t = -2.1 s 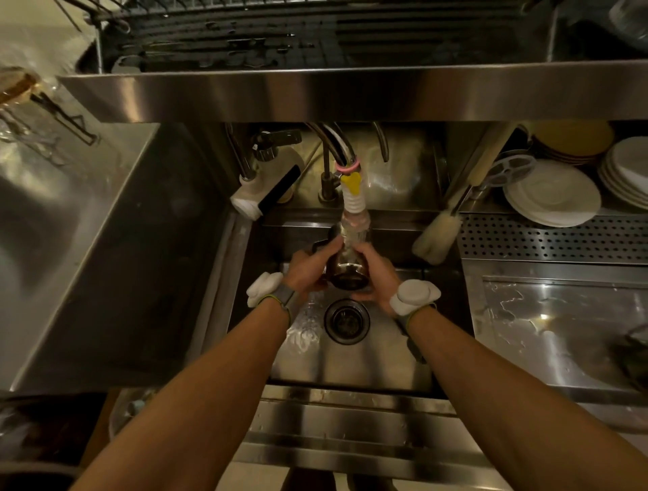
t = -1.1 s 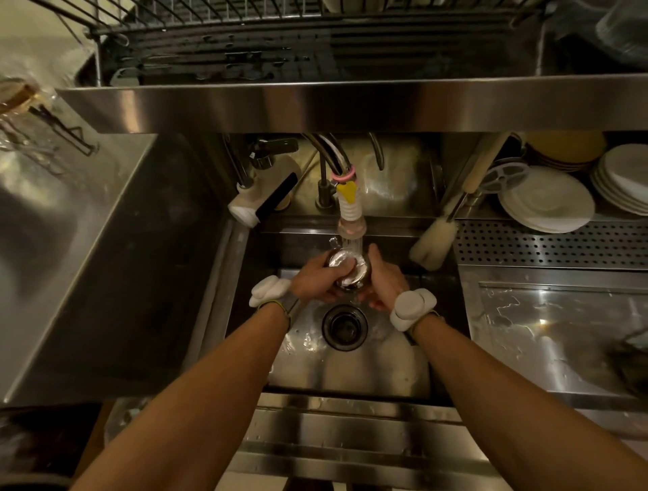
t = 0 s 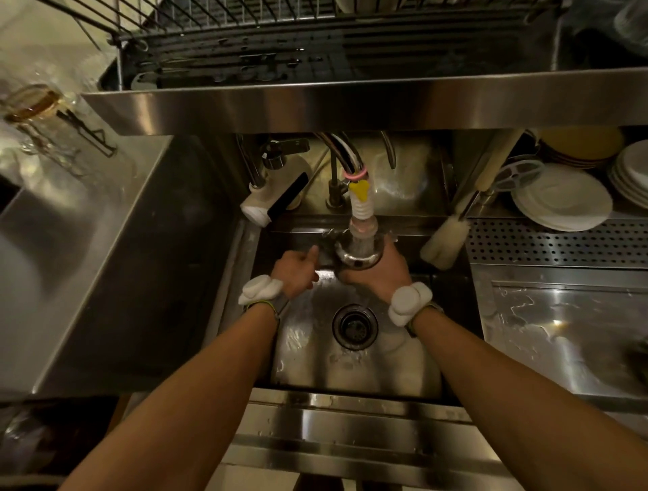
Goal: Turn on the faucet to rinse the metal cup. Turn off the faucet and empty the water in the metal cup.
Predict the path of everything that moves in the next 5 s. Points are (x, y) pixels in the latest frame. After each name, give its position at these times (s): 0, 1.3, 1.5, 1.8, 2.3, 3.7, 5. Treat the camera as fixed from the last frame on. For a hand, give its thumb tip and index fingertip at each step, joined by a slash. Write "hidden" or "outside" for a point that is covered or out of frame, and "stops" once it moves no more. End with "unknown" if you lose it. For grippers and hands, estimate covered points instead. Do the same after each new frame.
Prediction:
shiny rounded metal cup with handle: (359, 255) (364, 258) (360, 263) (361, 261) (358, 257) (363, 251) (355, 273)
left hand: (316, 243)/(321, 268) (322, 264)/(320, 261) (324, 273)/(321, 269) (324, 268)/(324, 271) (317, 262)/(311, 255) (313, 181)/(301, 141) (355, 259)/(352, 262)
right hand: (337, 279)/(360, 245) (346, 284)/(361, 251) (347, 289)/(355, 263) (343, 287)/(356, 264) (339, 280)/(352, 255) (347, 275)/(375, 229) (356, 311)/(362, 252)

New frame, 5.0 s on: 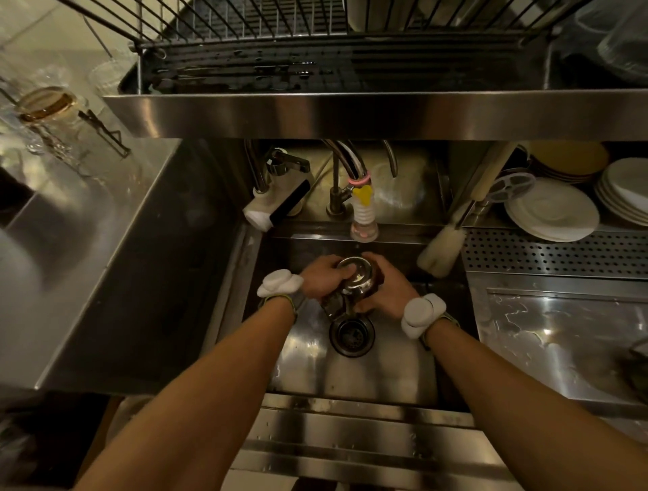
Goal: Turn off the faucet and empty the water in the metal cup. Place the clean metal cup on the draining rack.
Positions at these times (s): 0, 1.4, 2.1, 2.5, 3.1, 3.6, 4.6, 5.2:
shiny rounded metal cup with handle: (355, 277) (360, 265) (355, 281) (359, 307) (499, 278) (545, 300) hidden (543, 306)
metal pitcher cup with dark interior: (637, 370) (637, 370) (637, 370) (637, 370) (637, 370) (637, 370) (637, 370) (640, 349)
left hand: (355, 264)/(351, 267) (358, 251)/(350, 251) (348, 263)/(349, 274) (351, 267)/(364, 293) (508, 236)/(490, 263) (561, 258)/(541, 295) outside outside
right hand: (355, 314)/(362, 258) (353, 275)/(368, 250) (358, 286)/(360, 269) (360, 298)/(356, 295) (526, 256)/(501, 264) (565, 277)/(545, 292) outside outside

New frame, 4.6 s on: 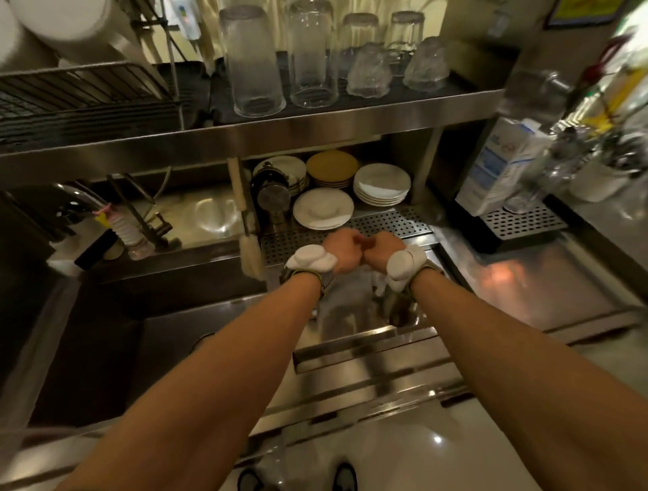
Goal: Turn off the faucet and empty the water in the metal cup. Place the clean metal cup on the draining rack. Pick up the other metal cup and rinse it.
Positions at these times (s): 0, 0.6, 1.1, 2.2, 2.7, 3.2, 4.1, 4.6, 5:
metal pitcher cup with dark interior: (401, 302) (396, 290) (310, 215) (190, 291) (192, 288) (193, 287) (190, 289) (183, 291) (194, 292)
left hand: (358, 248)/(365, 246) (373, 282)/(380, 272) (279, 201)/(287, 194) (84, 245)/(71, 229) unknown
right hand: (361, 252)/(364, 258) (387, 291)/(394, 271) (289, 222)/(300, 199) (140, 307)/(162, 268) (146, 296)/(160, 256) (146, 296)/(162, 258) (140, 301)/(160, 260) (135, 304)/(157, 267) (145, 305)/(164, 267)

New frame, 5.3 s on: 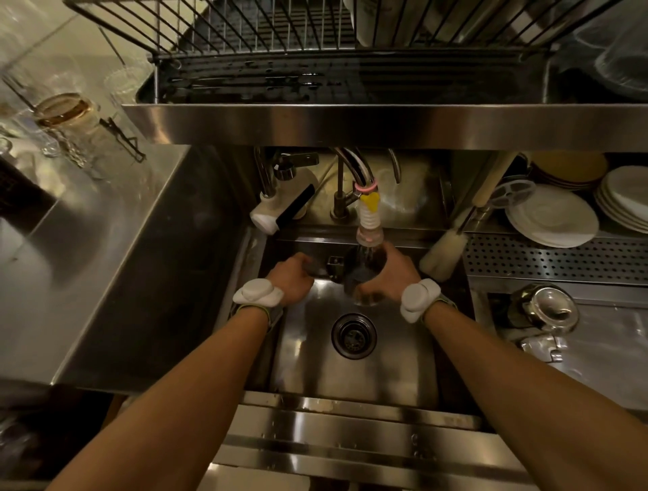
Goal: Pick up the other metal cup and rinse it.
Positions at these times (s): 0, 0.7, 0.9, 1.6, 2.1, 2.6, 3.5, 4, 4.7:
metal pitcher cup with dark interior: (364, 271) (361, 274) (362, 273) (356, 268) (332, 266) (331, 263) (362, 268) (375, 264) (365, 268)
left hand: (308, 278)/(310, 261) (340, 272)/(335, 263) (339, 265)/(337, 264) (341, 263)/(338, 261) (336, 262)/(331, 259) (333, 261)/(329, 260) (311, 251)/(316, 271) (307, 251)/(306, 276) (316, 257)/(315, 276)
right hand: (351, 290)/(366, 249) (354, 292)/(367, 245) (355, 294)/(368, 245) (373, 310)/(388, 267) (370, 298)/(385, 263) (371, 297)/(386, 261) (347, 294)/(378, 257) (357, 284)/(389, 246) (351, 293)/(380, 252)

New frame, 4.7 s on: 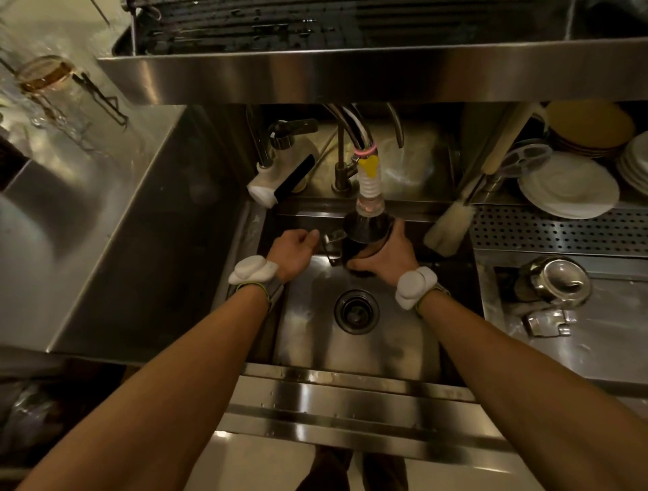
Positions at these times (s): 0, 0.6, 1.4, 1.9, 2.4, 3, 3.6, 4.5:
metal pitcher cup with dark interior: (367, 241) (361, 241) (369, 239) (371, 251) (363, 248) (335, 265) (333, 239) (367, 242)
left hand: (315, 230)/(315, 249) (310, 230)/(313, 251) (309, 231)/(314, 253) (305, 232)/(307, 257) (329, 241)/(330, 246) (332, 250)/(329, 254) (341, 238)/(332, 240) (338, 243)/(345, 244)
right hand: (351, 267)/(382, 225) (347, 269)/(377, 225) (354, 264)/(385, 220) (357, 273)/(386, 229) (346, 269)/(380, 227) (372, 286)/(392, 253) (378, 268)/(390, 245) (350, 261)/(381, 222)

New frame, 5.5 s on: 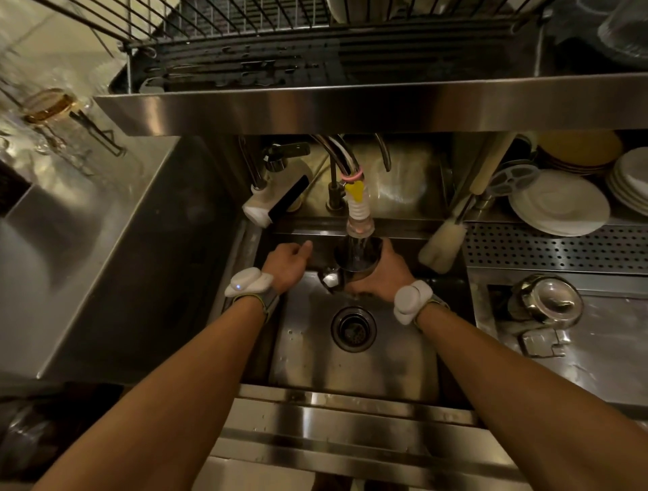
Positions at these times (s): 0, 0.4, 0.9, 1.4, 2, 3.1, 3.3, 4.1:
metal pitcher cup with dark interior: (358, 263) (363, 256) (356, 269) (364, 260) (360, 266) (336, 268) (330, 256) (315, 231)
left hand: (309, 240)/(310, 262) (312, 245)/(312, 266) (308, 249)/(309, 272) (306, 255)/(308, 276) (310, 251)/(312, 274) (335, 259)/(325, 264) (334, 259)/(323, 261) (325, 252)/(324, 247)
right hand: (345, 287)/(370, 242) (347, 276)/(373, 236) (346, 295)/(368, 250) (341, 285)/(370, 243) (347, 291)/(372, 247) (369, 296)/(381, 275) (371, 294)/(383, 274) (369, 285)/(379, 274)

